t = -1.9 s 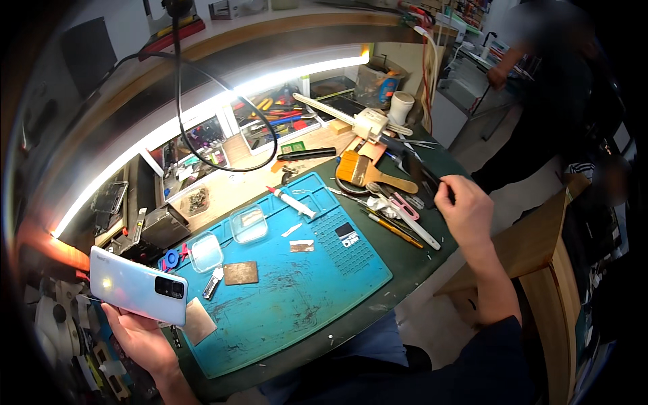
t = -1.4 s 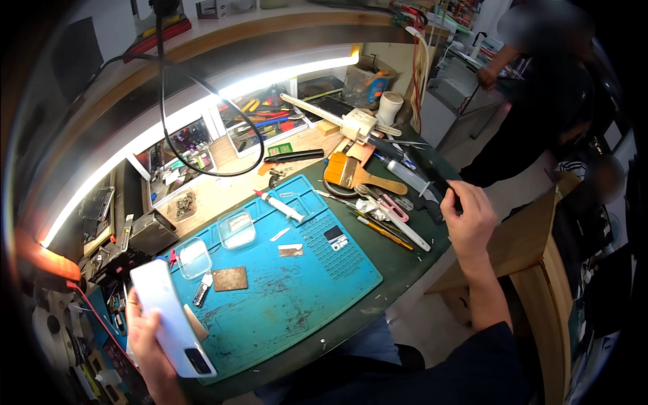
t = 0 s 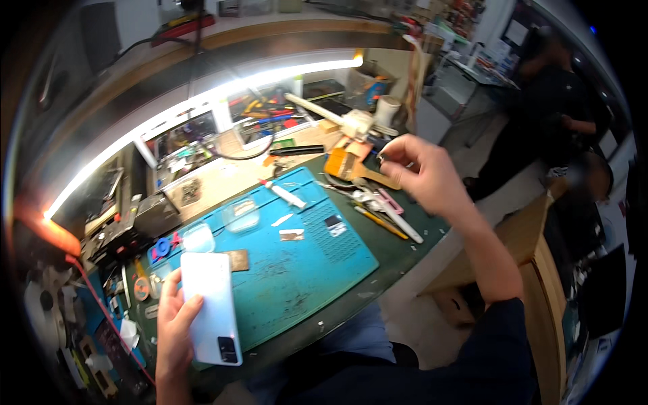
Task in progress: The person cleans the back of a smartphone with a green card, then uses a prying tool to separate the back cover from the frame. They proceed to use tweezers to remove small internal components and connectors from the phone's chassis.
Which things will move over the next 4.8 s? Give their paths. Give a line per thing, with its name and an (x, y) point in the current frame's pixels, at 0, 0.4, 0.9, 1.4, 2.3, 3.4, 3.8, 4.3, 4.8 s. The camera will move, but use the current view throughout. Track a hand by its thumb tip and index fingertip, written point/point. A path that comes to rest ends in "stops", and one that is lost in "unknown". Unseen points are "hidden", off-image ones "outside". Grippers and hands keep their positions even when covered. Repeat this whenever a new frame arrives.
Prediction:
light blue smartphone: (212, 308) (213, 298) (216, 300) (216, 300) (218, 302) (228, 314) (275, 301) (258, 299) (252, 296)
thin metal razor blade: (383, 157) (210, 241) (223, 252) (222, 252) (219, 257) (242, 274) (291, 268) (307, 275) (299, 271)
left hand: (198, 293)/(191, 265) (206, 290)/(197, 263) (213, 296)/(199, 268) (214, 298)/(196, 269) (217, 300)/(195, 267) (227, 311)/(216, 272) (291, 326)/(283, 273) (290, 312)/(299, 272) (293, 306)/(292, 269)
right hand: (385, 167)/(386, 161) (226, 247)/(219, 238) (234, 260)/(236, 253) (234, 265)/(236, 256) (226, 264)/(228, 256) (247, 285)/(258, 279) (288, 280)/(279, 277) (310, 161)/(309, 150) (296, 148)/(303, 134)

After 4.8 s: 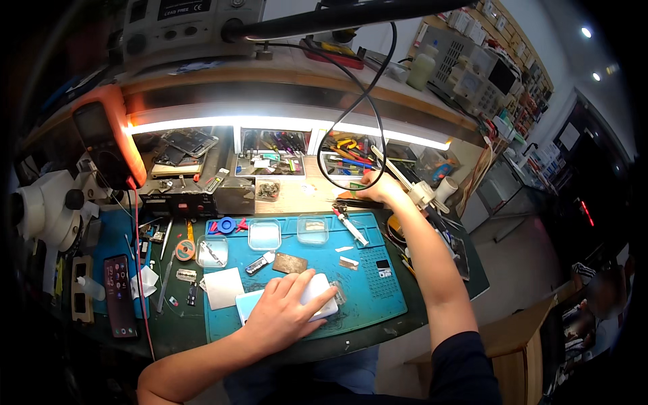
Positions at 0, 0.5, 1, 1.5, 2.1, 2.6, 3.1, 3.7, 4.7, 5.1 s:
light blue smartphone: (288, 301) (290, 300) (276, 293) (269, 290) (270, 292) (269, 292) (267, 291) (267, 290) (263, 277) (265, 277)
thin metal razor blade: (339, 294) (341, 292) (327, 278) (322, 272) (321, 271) (321, 272) (318, 270) (319, 274) (314, 263) hidden
green translucent plastic card: (357, 186) (377, 170) (357, 230) (338, 229) (335, 234) (334, 236) (333, 243) (335, 249) (316, 233) (324, 236)
left hand: (319, 322)/(335, 290) (319, 322)/(337, 290) (307, 311)/(322, 279) (302, 304)/(317, 278) (303, 301)/(320, 278) (305, 302)/(320, 280) (301, 301)/(318, 279) (298, 304)/(313, 266) (293, 290)/(293, 250) (296, 292)/(301, 252)
right hand: (357, 194)/(365, 184) (374, 169)/(380, 167) (345, 236)/(352, 215) (332, 243)/(338, 231) (327, 255)/(332, 238) (326, 258)/(330, 241) (325, 263)/(330, 245) (319, 270)/(320, 259) (321, 270)/(317, 256) (326, 256)/(314, 244)

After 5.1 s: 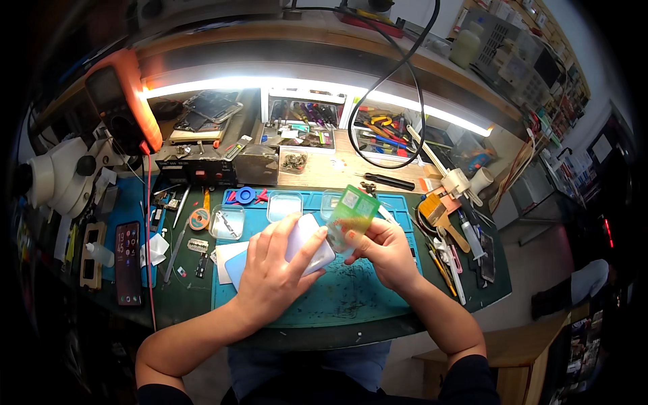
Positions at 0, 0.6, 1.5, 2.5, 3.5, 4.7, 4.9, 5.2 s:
light blue smartphone: (281, 254) (279, 255) (279, 253) (290, 253) (314, 256) (315, 270) stops
green translucent plastic card: (351, 216) (348, 219) (352, 243) (352, 238) (379, 230) (388, 228) stops
left hand: (313, 273)/(323, 231) (310, 274)/(323, 234) (311, 266)/(315, 222) (302, 288)/(275, 199) (323, 276)/(312, 215) (330, 282)/(342, 232) (330, 276)/(345, 235) (333, 274)/(350, 239)
right hand: (350, 238)/(339, 224) (365, 242)/(361, 223) (323, 262)/(324, 263) (323, 263)/(321, 260) (353, 247)/(354, 239) (360, 247)/(362, 240) (361, 250)/(364, 240) (365, 255)/(367, 243)

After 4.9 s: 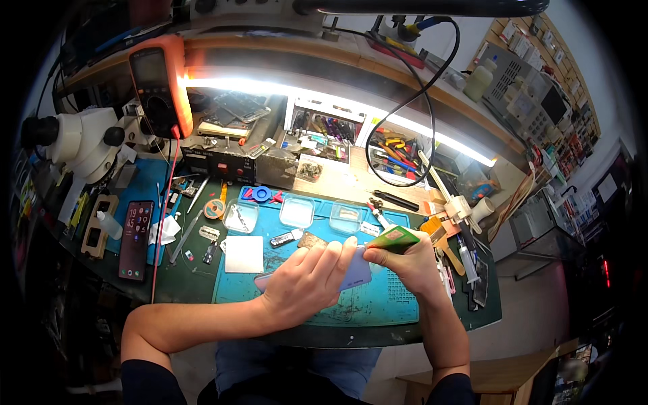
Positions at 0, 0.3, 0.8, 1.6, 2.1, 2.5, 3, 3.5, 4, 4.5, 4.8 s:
light blue smartphone: (319, 271) (320, 274) (319, 280) (319, 281) (317, 274) (311, 257) (317, 257) (322, 261) (325, 262) (323, 260) (319, 259)
green translucent plastic card: (391, 240) (391, 240) (389, 245) (362, 243) (374, 249) (370, 261) (362, 255) (353, 237) (348, 217) (371, 209) (375, 244)
left hand: (331, 279)/(351, 240) (334, 276)/(355, 245) (330, 292)/(337, 252) (328, 296)/(340, 257) (286, 271)/(282, 246) (299, 239)/(291, 211) (315, 252)/(303, 208) (319, 256)/(311, 210) (325, 263)/(316, 215) (323, 257)/(314, 210) (317, 255)/(307, 208)
right hand: (364, 256)/(367, 248) (367, 261)/(370, 251) (374, 263)/(369, 255) (353, 264)/(351, 255) (362, 273)/(358, 263) (354, 279)/(354, 274) (347, 274)/(349, 269) (339, 258)/(340, 253) (334, 242)/(336, 235) (355, 234)/(353, 226) (356, 260)/(357, 253)

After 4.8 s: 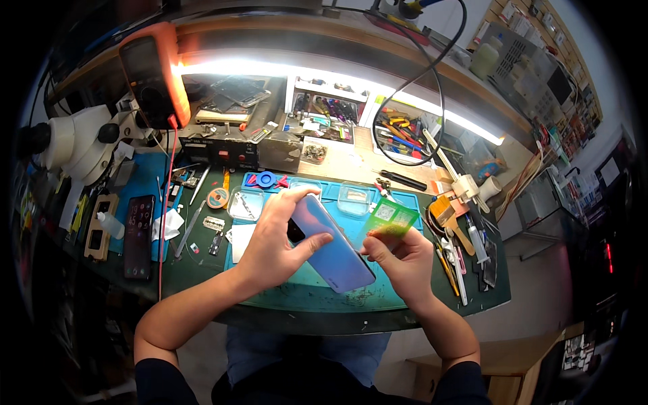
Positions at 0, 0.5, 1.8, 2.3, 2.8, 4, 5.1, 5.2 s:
light blue smartphone: (330, 244) (329, 244) (330, 248) (333, 248) (334, 248) (323, 246) (354, 279) (353, 279)
green translucent plastic card: (387, 226) (388, 233) (375, 226) (374, 218) (369, 206) (321, 180) (330, 226) (330, 226)
left hand: (328, 240)/(315, 192) (323, 240)/(312, 192) (328, 245)/(311, 197) (329, 250)/(313, 198) (332, 247)/(321, 194) (308, 230)/(305, 197) (333, 275)/(321, 256) (336, 274)/(320, 259)
right hand: (368, 243)/(369, 236) (365, 247)/(368, 242) (347, 230)/(346, 229) (343, 230)/(343, 224) (345, 231)/(346, 225) (366, 186)/(366, 182) (453, 158)/(450, 136) (448, 167)/(445, 143)

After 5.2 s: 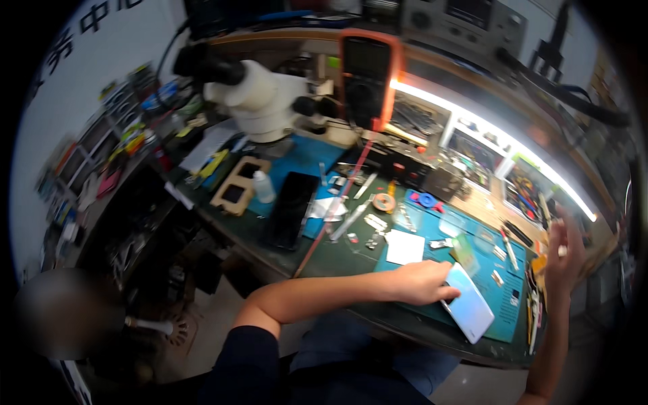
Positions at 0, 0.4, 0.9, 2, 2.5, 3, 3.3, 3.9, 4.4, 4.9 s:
light blue smartphone: (467, 303) (457, 307) (462, 305) (453, 294) (458, 291) (461, 292) (461, 293) (450, 238) (444, 221) (444, 308)
green translucent plastic card: (464, 254) (449, 259) (461, 260) (462, 249) (470, 236) (472, 235) (472, 236) (441, 181) (430, 172) (477, 261)
small translucent dropper bottle: (263, 186) (263, 186) (319, 207) (493, 289) (497, 264) (499, 263) (497, 265) (489, 255) stops
rusty brown metal plate: hidden hidden hidden hidden hidden hidden hidden hidden (440, 265) (517, 281)
left hand: (457, 294)/(444, 280) (399, 268)/(394, 250) (335, 220)/(310, 170) (444, 290)/(446, 258) (447, 277)/(451, 252) (447, 278)/(456, 254) (447, 278)/(456, 255) (425, 207)/(432, 200) (415, 197)/(422, 191) (450, 276)/(453, 266)
right hand: (558, 228)/(560, 209) (462, 318)/(476, 293) (461, 325)/(480, 297) (484, 297)/(503, 276) (491, 277)/(502, 256) (497, 279)/(505, 254) (494, 283)/(503, 257) (482, 263)/(495, 247) (452, 277)/(457, 272) (505, 292)/(511, 286)

